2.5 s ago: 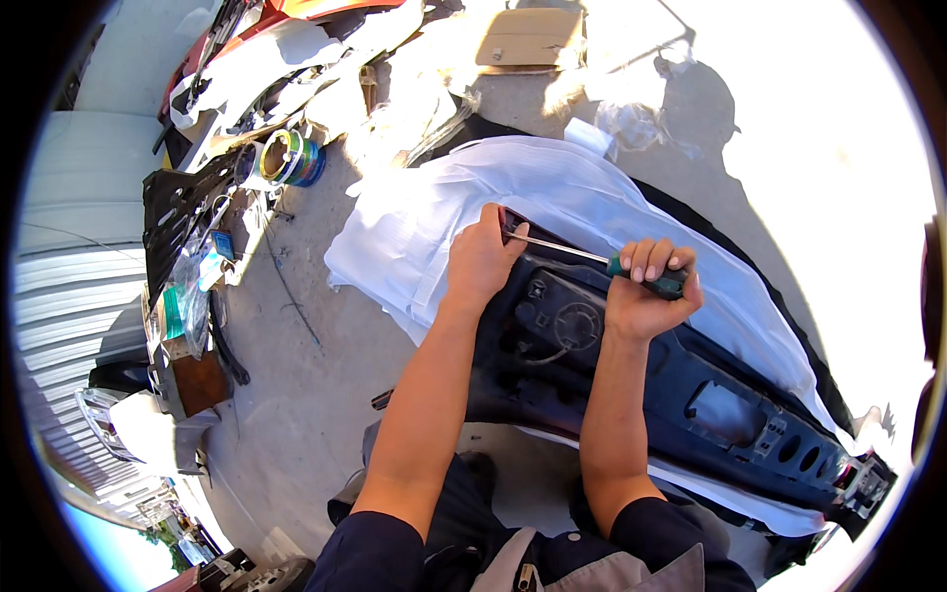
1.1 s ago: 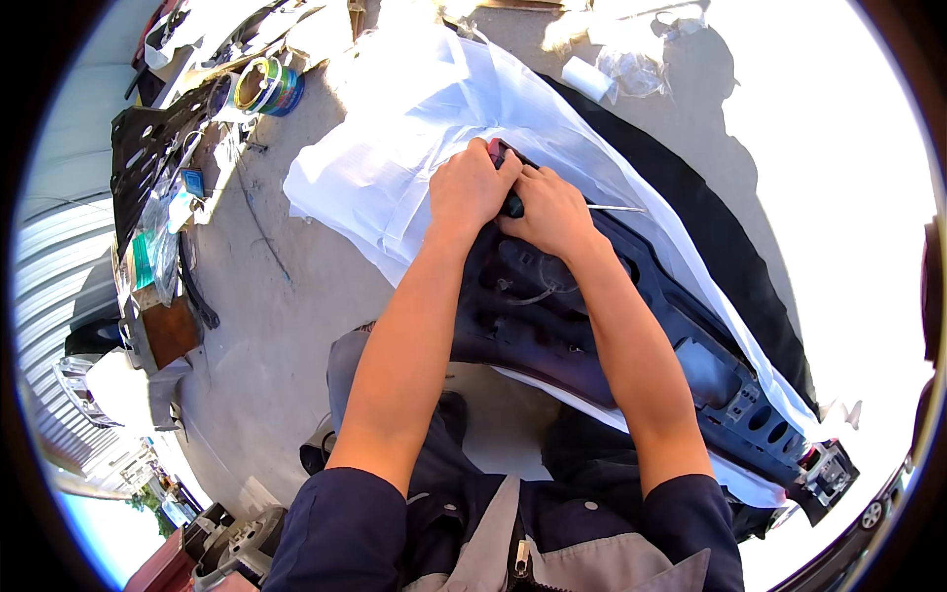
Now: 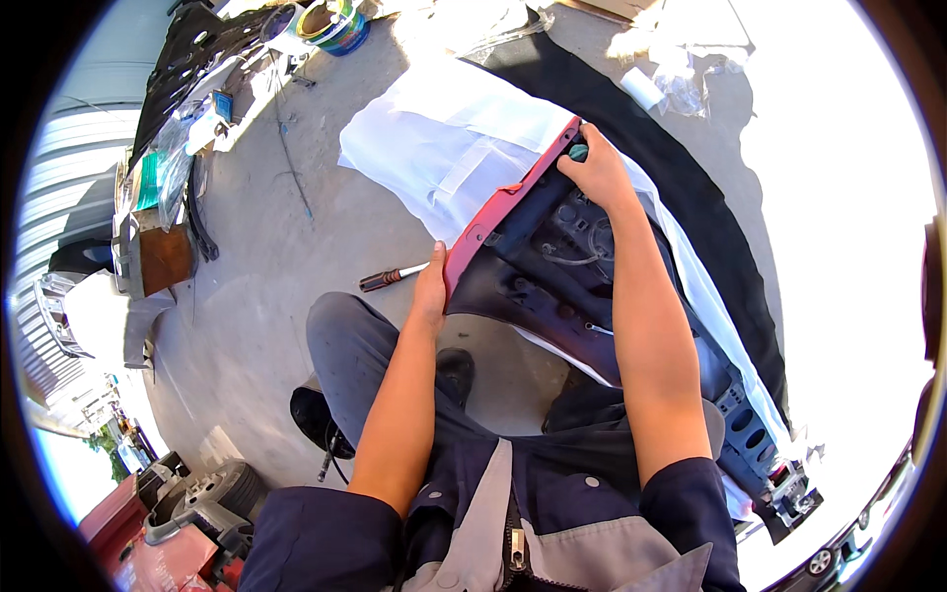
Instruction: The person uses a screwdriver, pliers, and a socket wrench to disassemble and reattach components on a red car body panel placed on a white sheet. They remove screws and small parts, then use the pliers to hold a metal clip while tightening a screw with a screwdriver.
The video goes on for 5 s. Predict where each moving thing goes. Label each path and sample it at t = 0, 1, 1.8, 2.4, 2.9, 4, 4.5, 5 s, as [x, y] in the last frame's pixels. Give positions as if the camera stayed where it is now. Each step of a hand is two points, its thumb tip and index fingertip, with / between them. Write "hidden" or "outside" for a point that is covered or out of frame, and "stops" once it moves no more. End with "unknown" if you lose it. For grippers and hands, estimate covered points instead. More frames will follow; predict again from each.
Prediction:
red car body panel with black inner side: [599, 289] [601, 273] [636, 289] [657, 296] [655, 296] [662, 284] [641, 272] [624, 273]
green-handled screwdriver: [579, 152] [618, 154] [614, 155] [638, 328] [592, 347] [634, 244] [615, 245] [589, 242]
left hand: [437, 243]/[462, 249] [495, 226]/[512, 222] [492, 223]/[501, 222] [528, 231]/[534, 217] [523, 242]/[531, 219] [512, 243]/[518, 221] [510, 269]/[519, 189] [505, 260]/[518, 195]
right hand: [561, 160]/[575, 132] [597, 153]/[621, 134] [596, 151]/[618, 136] [691, 285]/[678, 291] [640, 335]/[639, 334] [650, 220]/[635, 228] [649, 241]/[636, 243] [624, 241]/[617, 243]

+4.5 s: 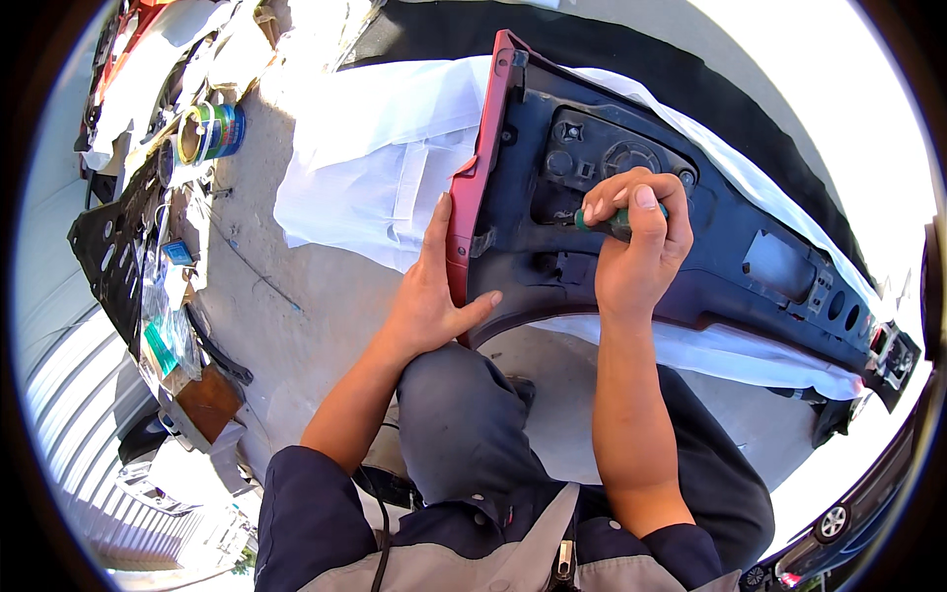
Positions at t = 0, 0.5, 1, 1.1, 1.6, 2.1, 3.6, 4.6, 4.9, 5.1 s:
red car body panel with black inner side: [651, 229] [628, 243] [626, 235] [628, 231] [644, 235] [645, 242] [577, 250] [638, 227] [642, 231] [653, 229]
green-handled screwdriver: [595, 219] [554, 236] [552, 232] [553, 230] [549, 237] [562, 204] [592, 214] [542, 232] [550, 239] [561, 241]
left hand: [490, 294]/[447, 197] [482, 284]/[453, 201] [501, 260]/[460, 193] [511, 235]/[466, 180] [502, 228]/[462, 185] [507, 234]/[469, 206] [409, 308]/[400, 302] [469, 261]/[452, 254] [473, 260]/[459, 250] [477, 272]/[466, 255]
right hand: [640, 189]/[623, 199] [601, 214]/[594, 218] [609, 207]/[604, 208] [610, 198]/[604, 199] [589, 212]/[582, 215] [608, 134]/[594, 147] [650, 180]/[629, 173] [584, 218]/[581, 213] [565, 217]/[576, 218] [555, 219]/[570, 219]

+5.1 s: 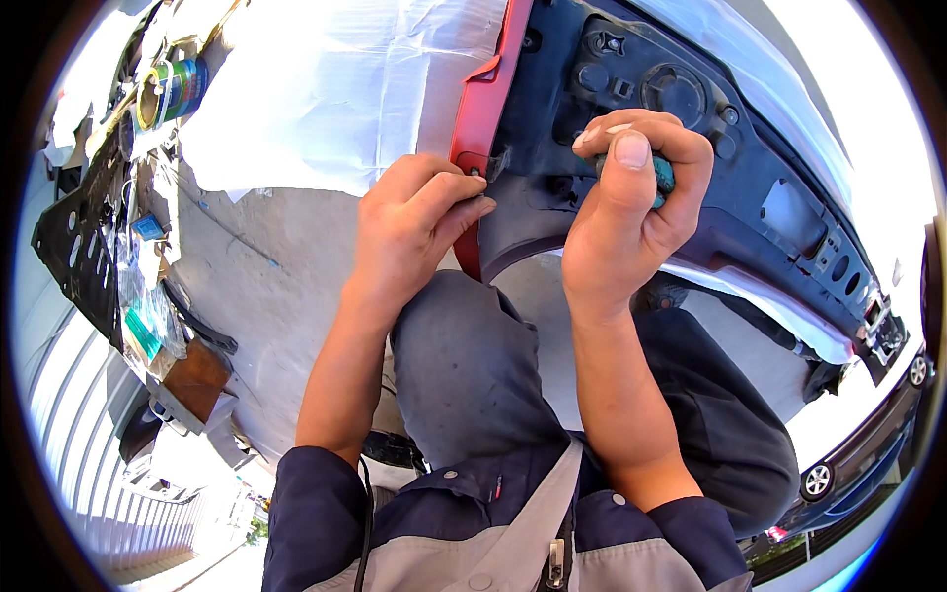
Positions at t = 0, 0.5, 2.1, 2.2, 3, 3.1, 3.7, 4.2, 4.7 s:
green-handled screwdriver: [614, 163] [602, 158] [604, 180] [610, 174] [612, 173] [610, 168] [626, 186] [627, 192] [620, 209]
small metal bolt with washer: [476, 175] [471, 183] [419, 132] [426, 129] [441, 130] [453, 134] [469, 159] [481, 178] [475, 183]
left hand: [487, 205]/[475, 184] [483, 200]/[471, 170] [374, 124]/[414, 133] [388, 114]/[428, 128] [407, 131]/[427, 131] [423, 132]/[444, 134] [476, 194]/[470, 182] [478, 191]/[452, 131] [474, 200]/[454, 107]
right hand: [610, 135]/[623, 138] [629, 157]/[632, 148] [614, 150]/[621, 151] [625, 145]/[631, 148] [618, 148]/[629, 146] [632, 154]/[634, 146] [607, 154]/[626, 147] [596, 153]/[617, 152] [585, 170]/[611, 168]

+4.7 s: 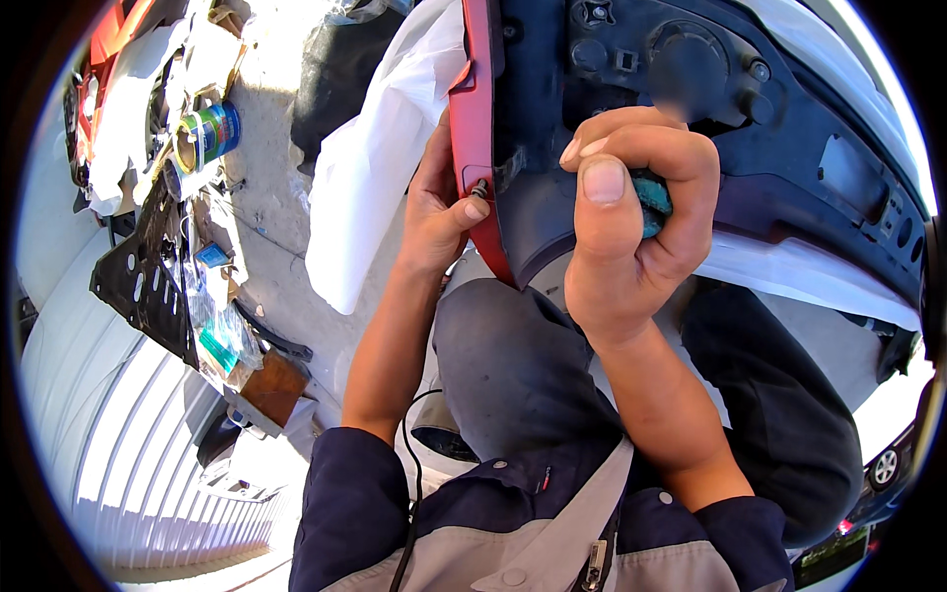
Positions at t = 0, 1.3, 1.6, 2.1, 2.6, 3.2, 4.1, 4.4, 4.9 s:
red car body panel with black inner side: [725, 141] [743, 116] stops
green-handled screwdriver: [629, 197] [686, 48] [688, 349] [613, 285] [620, 294] stops
small metal bolt with washer: [479, 189] [487, 157] stops
small metal screw: hidden hidden [546, 295] [546, 295] hidden hidden [470, 308] outside outside
left hand: [485, 205]/[464, 109] [447, 173]/[447, 122] [433, 265]/[427, 256] [523, 283]/[515, 270] [529, 274]/[521, 266] [530, 272]/[517, 264] [475, 261]/[474, 250] [375, 148]/[389, 135] outside

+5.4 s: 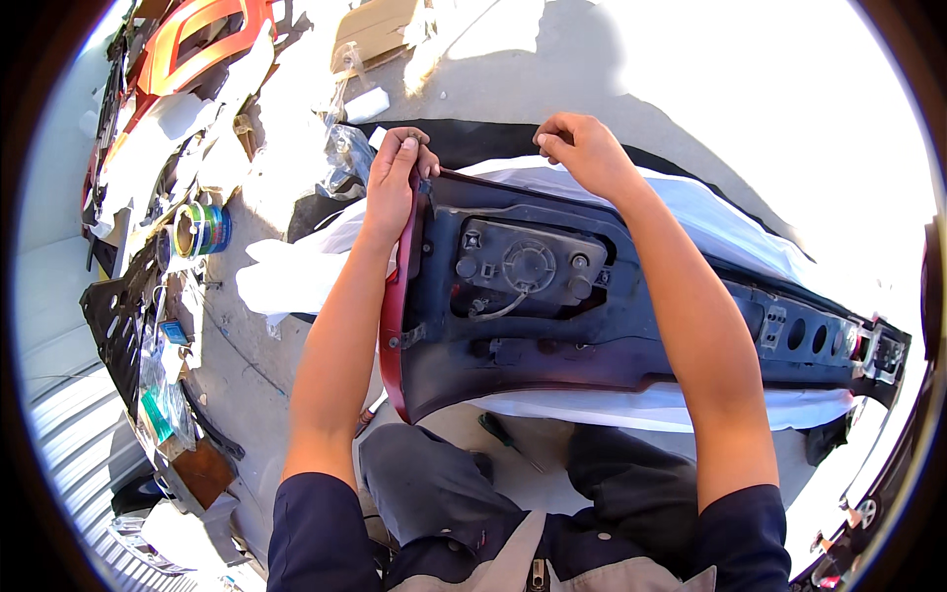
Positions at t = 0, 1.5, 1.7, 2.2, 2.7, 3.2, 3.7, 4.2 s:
red car body panel with black inner side: [607, 303] [585, 314] [592, 317] [614, 316] [630, 290] [618, 286] [618, 286] [604, 293]
left hand: [411, 137]/[428, 140] [413, 145]/[426, 149] [416, 145]/[430, 150] [434, 142]/[448, 144] [445, 141]/[454, 143] [449, 141]/[456, 142] [437, 136]/[451, 139] [393, 144]/[408, 142]
right hand: [543, 143]/[541, 144] [476, 204]/[491, 216] [475, 205]/[496, 216] [482, 202]/[509, 210] [504, 197]/[520, 203] [493, 195]/[514, 208] [495, 196]/[509, 202] [496, 190]/[503, 185]

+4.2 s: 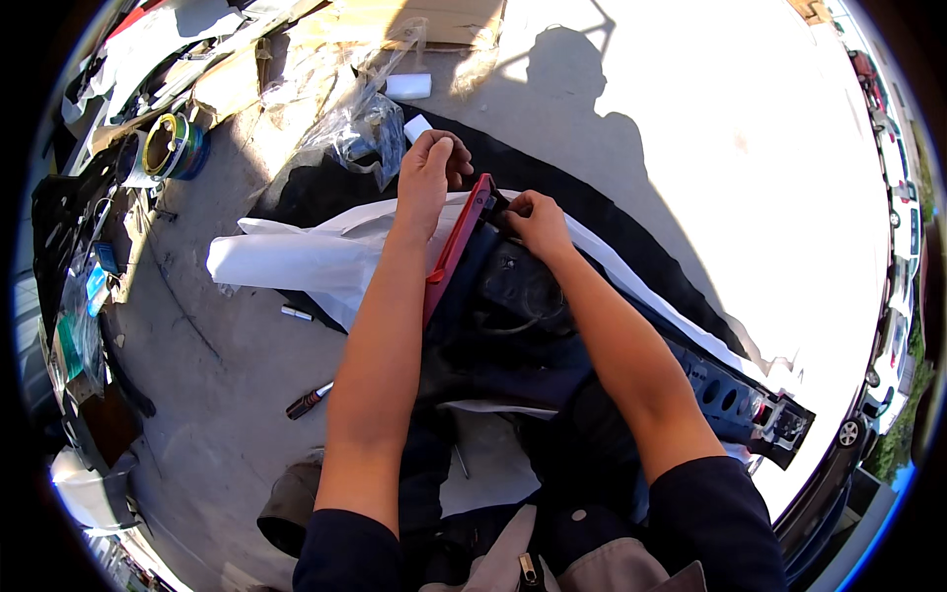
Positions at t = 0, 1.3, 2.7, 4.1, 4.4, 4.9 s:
red car body panel with black inner side: [555, 323] [520, 330] [530, 329] [520, 343] [526, 348] [511, 355]
left hand: [446, 142]/[460, 146] [426, 171]/[455, 183] [487, 167]/[492, 204] [388, 221]/[397, 241] [347, 312]/[353, 326] [347, 410]/[348, 417]
right hand: [506, 213]/[511, 210] [493, 130]/[481, 131] [474, 242]/[486, 234] [464, 211]/[500, 219] [477, 207]/[506, 210] [470, 207]/[503, 207]

